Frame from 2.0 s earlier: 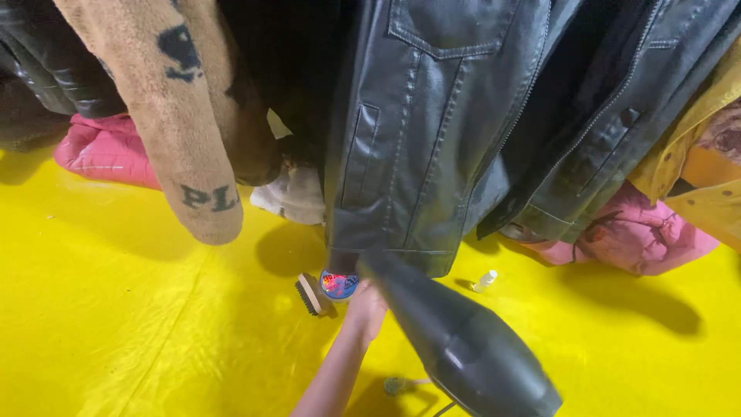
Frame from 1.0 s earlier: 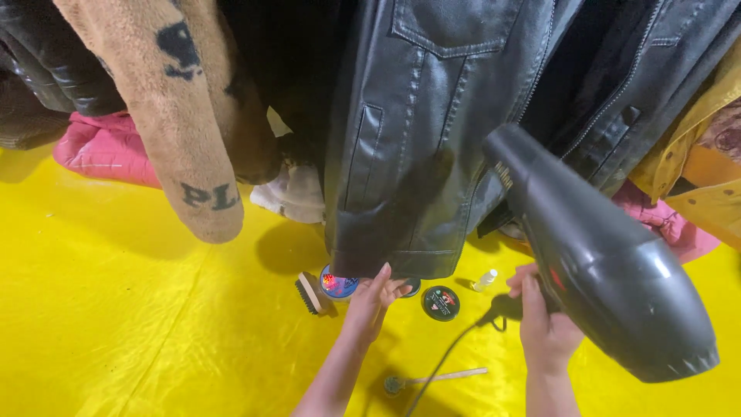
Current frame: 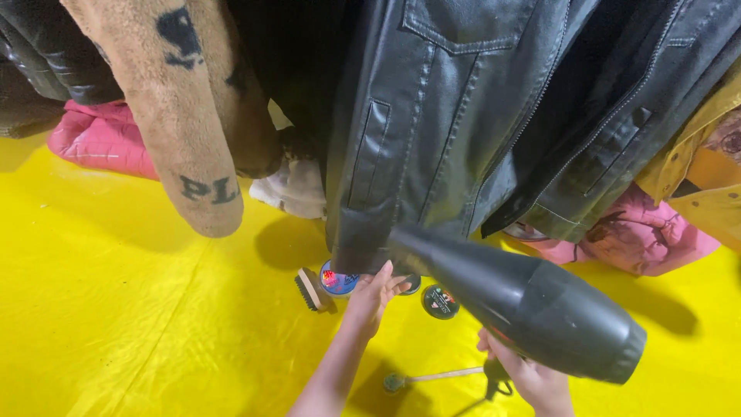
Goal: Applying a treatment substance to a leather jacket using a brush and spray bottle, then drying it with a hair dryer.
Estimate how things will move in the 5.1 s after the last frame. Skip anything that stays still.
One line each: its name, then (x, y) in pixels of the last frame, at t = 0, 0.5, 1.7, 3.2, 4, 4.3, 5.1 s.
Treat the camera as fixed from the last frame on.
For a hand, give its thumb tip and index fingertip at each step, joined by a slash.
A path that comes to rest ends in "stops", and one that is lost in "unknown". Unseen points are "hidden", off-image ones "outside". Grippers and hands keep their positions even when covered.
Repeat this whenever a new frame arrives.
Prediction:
black hair dryer: (533, 310) (550, 326) (600, 319) (609, 351) (592, 355) stops
blue-tipped brush with wooden handle: (434, 376) (434, 376) (434, 376) (434, 376) (434, 376) (429, 366) (442, 297)
left hand: (390, 262)/(380, 268) (390, 261)/(391, 256) (390, 263)/(384, 268) (390, 261)/(390, 264) stops
right hand: (488, 335)/(483, 344) (507, 348)/(510, 372) (526, 323)/(516, 343) (567, 363)/(563, 363) (514, 369)/(520, 357) (439, 371)/(439, 363) (460, 319)/(455, 303)

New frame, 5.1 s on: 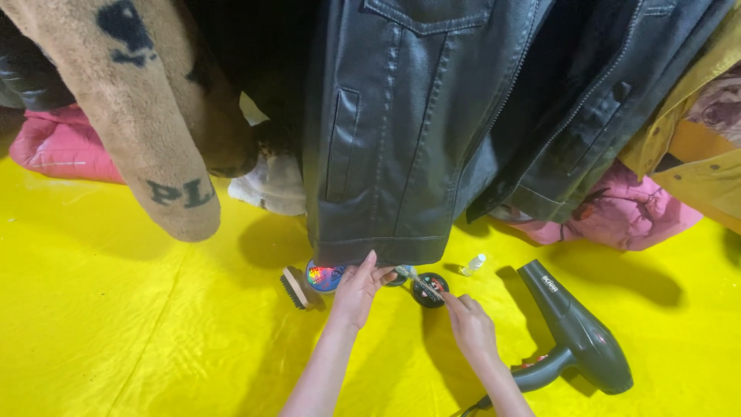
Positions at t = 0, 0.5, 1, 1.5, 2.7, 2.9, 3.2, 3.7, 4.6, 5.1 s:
blue-tipped brush with wooden handle: (431, 290) (459, 280) (419, 287) (469, 258) (399, 277) (421, 271) (450, 267) (393, 268) (439, 253) (419, 280)
left hand: (375, 252)/(375, 255) (383, 257)/(388, 256) (391, 263)/(396, 259) (366, 255)/(402, 257) (329, 268)/(383, 296) (326, 263)/(388, 284) (344, 255)/(374, 283) (383, 269)/(387, 273) (385, 267)/(391, 260) (358, 255)/(387, 258)
right hand: (452, 307)/(446, 291) (472, 305)/(466, 289) (441, 303)/(435, 290) (455, 292)/(452, 275) (413, 307)/(410, 294) (420, 309)/(415, 297) (437, 303)/(429, 297) (421, 289)/(421, 279) (439, 287)/(439, 275) (441, 302)/(437, 291)

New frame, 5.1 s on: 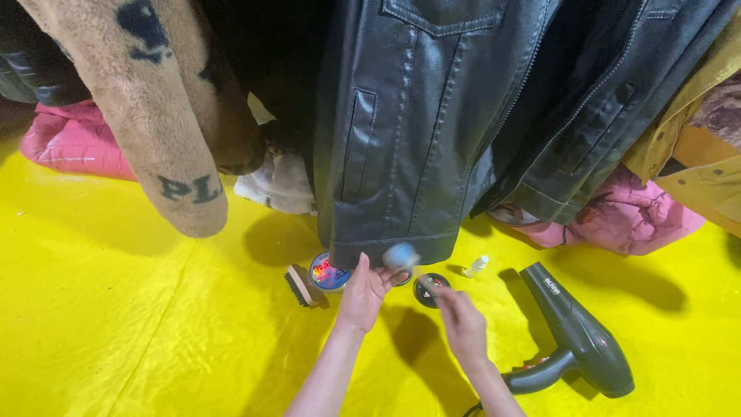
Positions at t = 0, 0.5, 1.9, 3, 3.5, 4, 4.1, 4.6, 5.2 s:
blue-tipped brush with wooden handle: (424, 278) (435, 279) (463, 260) (403, 269) (431, 198) (436, 189) (446, 202) (424, 323) (422, 361)
left hand: (364, 253)/(392, 257) (376, 253)/(400, 257) (393, 260)/(396, 259) (390, 258)/(397, 256) (388, 263)/(395, 248) (388, 260)/(393, 247) (387, 260)/(393, 249) (380, 254)/(377, 260) (378, 264)/(381, 257)
right hand: (444, 302)/(441, 291) (440, 312)/(438, 300) (456, 300)/(452, 290) (434, 285)/(429, 275) (443, 230)/(441, 221) (452, 222)/(448, 213) (453, 236)/(448, 227) (449, 328)/(443, 321) (476, 281)/(500, 256)

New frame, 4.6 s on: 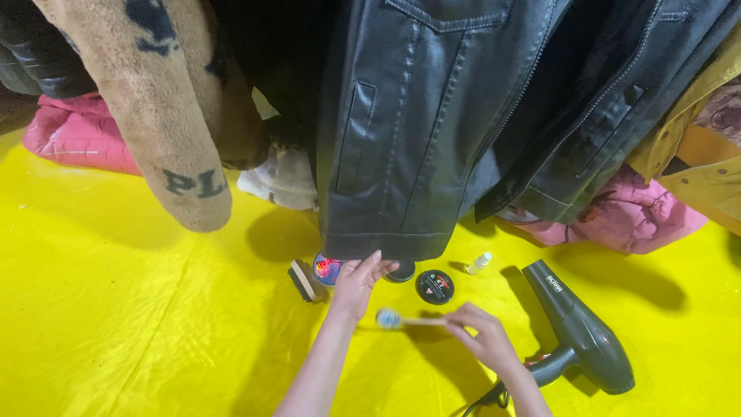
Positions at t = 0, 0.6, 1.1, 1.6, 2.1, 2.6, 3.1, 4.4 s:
blue-tipped brush with wooden handle: (424, 321) (422, 359) (422, 359) (422, 359) (422, 359) (422, 359) (422, 359) (421, 391)
small clear spray bottle: (479, 263) (479, 263) (490, 273) (479, 253) (466, 213) (437, 253) (479, 270) (479, 278)
left hand: (381, 252)/(378, 258) (378, 262)/(382, 255) (384, 260)/(390, 250) (386, 266)/(393, 258) (389, 267)/(395, 256) (386, 260)/(394, 249) (381, 267)/(388, 259) (386, 260)/(381, 259)
right hand: (448, 326)/(443, 319) (476, 279)/(500, 254) (493, 272)/(488, 244) (472, 259)/(478, 226) (457, 209)/(462, 185) (428, 251)/(436, 223) (466, 274)/(476, 261) (436, 384)/(436, 362)

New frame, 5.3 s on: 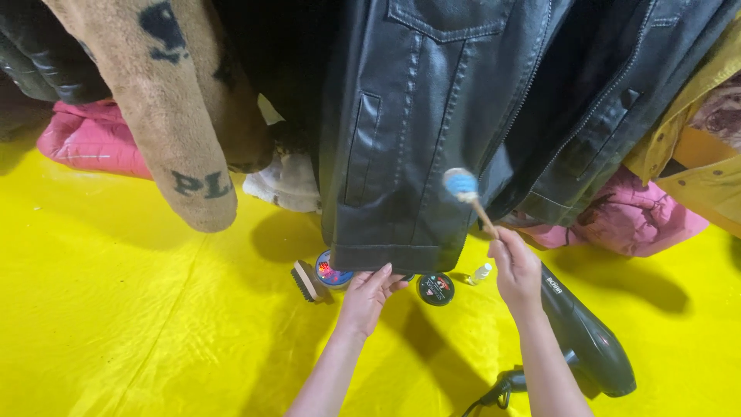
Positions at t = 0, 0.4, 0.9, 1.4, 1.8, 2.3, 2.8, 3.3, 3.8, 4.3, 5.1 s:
blue-tipped brush with wooden handle: (480, 213) (466, 199) (441, 189) (447, 245) (440, 253) (457, 255) (471, 199) (395, 217) (435, 222) (445, 242) (463, 267)
left hand: (390, 257)/(395, 254) (389, 261)/(394, 254) (390, 261)/(396, 251) (388, 263)/(395, 256) (392, 264)/(396, 259) (393, 264)/(391, 260) (389, 261)/(396, 250) (389, 262)/(393, 252) (389, 261)/(395, 252) (388, 262)/(395, 254) (387, 264)/(383, 264)
right hand: (494, 243)/(484, 233) (475, 234)/(468, 225) (467, 223)/(459, 212) (480, 266)/(473, 255) (464, 280)/(457, 273) (474, 289)/(469, 281) (480, 237)/(475, 229) (444, 229)/(438, 223) (470, 244)/(463, 235) (473, 267)/(466, 259) (492, 285)/(485, 276)

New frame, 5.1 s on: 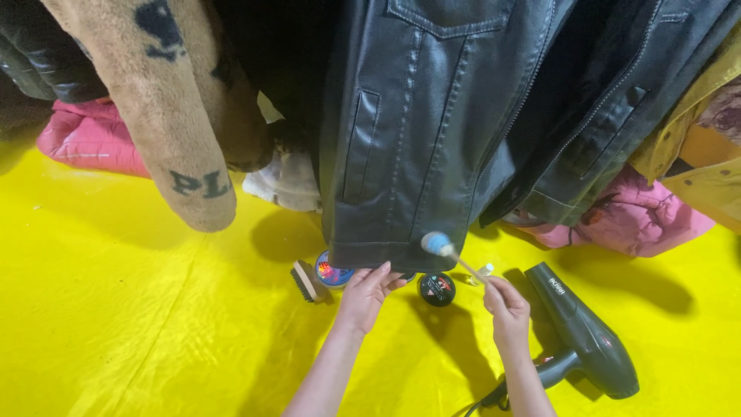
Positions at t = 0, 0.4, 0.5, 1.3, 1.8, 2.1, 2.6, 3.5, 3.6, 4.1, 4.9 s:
blue-tipped brush with wooden handle: (465, 265) (510, 255) (469, 277) (474, 242) (407, 212) (416, 205) (386, 263) (408, 207) (428, 182) (438, 214) (422, 271)
left hand: (388, 262)/(384, 262) (381, 255)/(377, 261) (379, 254)/(376, 259) (373, 251)/(387, 247) (379, 253)/(389, 252) (382, 252)/(389, 258) (384, 260)/(390, 254) (385, 261)/(389, 255) (384, 260)/(389, 253) (385, 256)/(388, 254) (384, 263)/(382, 264)
right hand: (494, 283)/(487, 275) (517, 294)/(512, 287) (497, 302)/(495, 294) (509, 269)/(502, 262) (452, 227)/(446, 221) (457, 224)/(449, 217) (431, 256)/(424, 251) (450, 221)/(446, 216) (463, 211)/(458, 203) (474, 241)/(466, 233) (464, 282)/(457, 276)

